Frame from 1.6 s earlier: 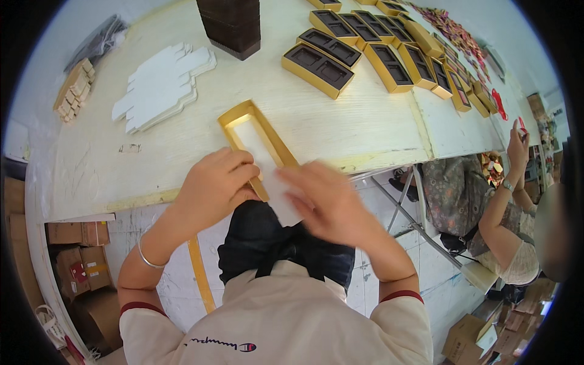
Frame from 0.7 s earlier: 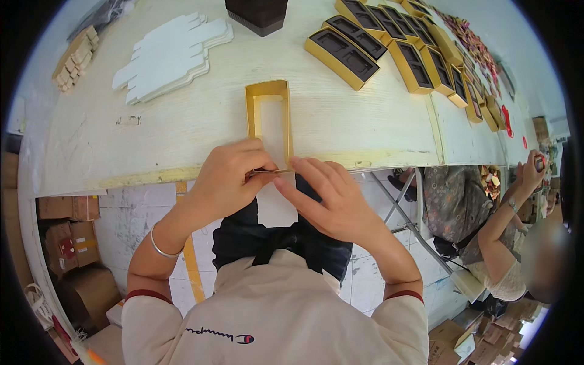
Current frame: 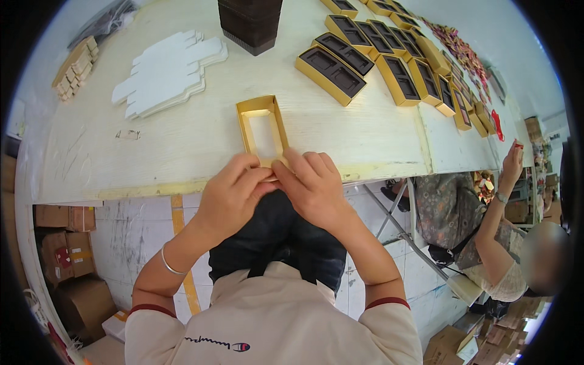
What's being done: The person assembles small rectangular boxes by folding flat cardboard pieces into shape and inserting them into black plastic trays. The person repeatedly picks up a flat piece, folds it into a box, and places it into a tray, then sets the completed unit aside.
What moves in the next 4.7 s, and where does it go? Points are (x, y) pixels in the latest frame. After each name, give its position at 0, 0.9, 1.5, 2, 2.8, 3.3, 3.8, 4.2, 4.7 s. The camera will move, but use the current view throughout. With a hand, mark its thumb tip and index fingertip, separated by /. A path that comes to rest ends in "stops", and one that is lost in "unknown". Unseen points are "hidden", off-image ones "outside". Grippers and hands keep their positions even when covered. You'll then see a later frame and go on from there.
gold cardboard box: (264, 137) (277, 147) (284, 145) (284, 146) (292, 160) (289, 159) (280, 156) (281, 157) (407, 71)
black plastic tray: hidden outside outside outside (292, 144) (296, 150) (289, 144) (289, 147) (417, 62)
left hand: (270, 181)/(263, 173) (259, 178)/(265, 149) (259, 174)/(255, 126) (259, 174)/(253, 127) (259, 177)/(273, 124) (278, 185)/(290, 124) (260, 161)/(285, 122) (266, 181)/(284, 127) outside
right hand: (278, 180)/(278, 168) (307, 133)/(304, 119) outside outside (337, 132)/(331, 131) (327, 175)/(309, 150) (305, 178)/(303, 155) (287, 188)/(289, 146) (413, 95)/(431, 67)

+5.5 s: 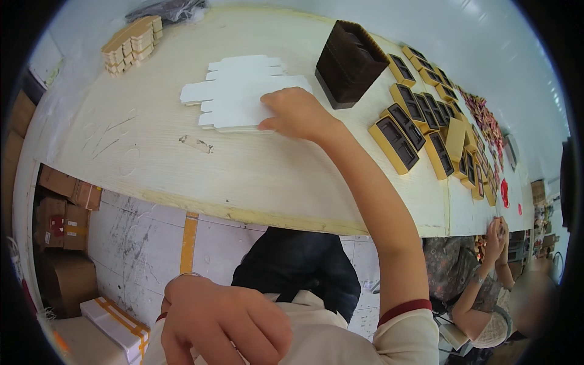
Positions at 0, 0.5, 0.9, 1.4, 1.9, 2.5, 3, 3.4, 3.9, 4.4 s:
gold and white cardboard box blank: (245, 91) (244, 96) (331, 198) (336, 197) (336, 187) (334, 188) (349, 184) (333, 222) (339, 213) (341, 206)
left hand: outside (283, 262)/(259, 215) (312, 224)/(311, 202) (308, 215)/(321, 194) (301, 232)/(307, 227) (316, 224)/(315, 217) (329, 194)/(324, 178) (311, 192)/(328, 177) (322, 192)/(328, 193) (329, 236)/(325, 230)
right hand: (263, 126)/(274, 113) (298, 121)/(294, 113) (361, 233)/(368, 224) (357, 220)/(364, 201) (350, 240)/(352, 228) (335, 231)/(334, 218) (335, 221)/(338, 216) (357, 260)/(357, 234) (342, 225)/(350, 212) (334, 236)/(335, 224)

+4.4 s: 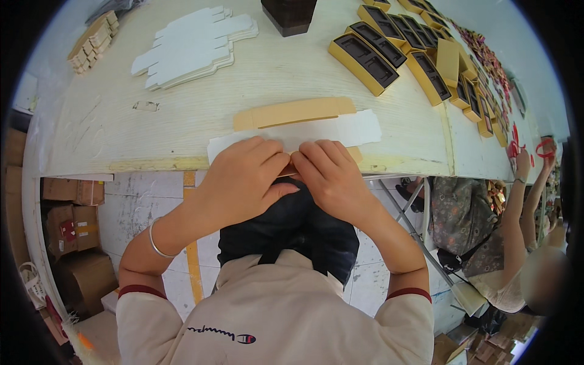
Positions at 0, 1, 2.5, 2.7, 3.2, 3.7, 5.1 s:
gold and white cardboard box blank: (294, 135) (309, 141) (308, 120) (311, 120) (319, 125) (295, 136) (305, 126)
left hand: (288, 175)/(283, 167) (248, 161)/(282, 147) (309, 151)/(310, 127) (312, 155)/(306, 143) (293, 168)/(292, 163) (282, 179)/(287, 156) (295, 147)/(302, 134)
right hand: (299, 175)/(296, 159) (319, 191)/(327, 166) (318, 161)/(322, 144) (320, 170)/(322, 154) (323, 174)/(321, 158) (321, 183)/(307, 160) (316, 162)/(325, 148)

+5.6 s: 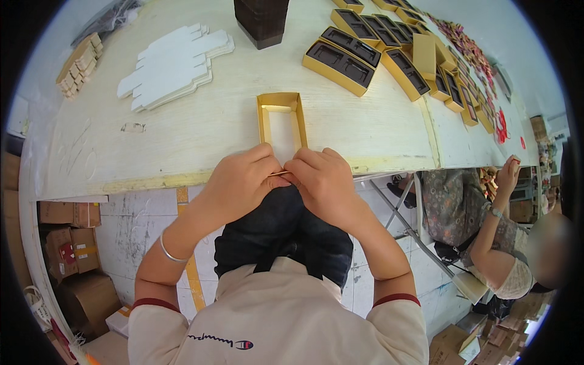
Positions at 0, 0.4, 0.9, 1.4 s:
gold and white cardboard box blank: (283, 134) (288, 135) (289, 138) (266, 144)
left hand: (283, 183)/(274, 177) (272, 178)/(266, 171) (287, 188)/(268, 168) (257, 170)/(258, 128)
right hand: (290, 182)/(289, 171) (313, 107)/(306, 95) (301, 117)/(299, 105) (278, 130)/(286, 116)

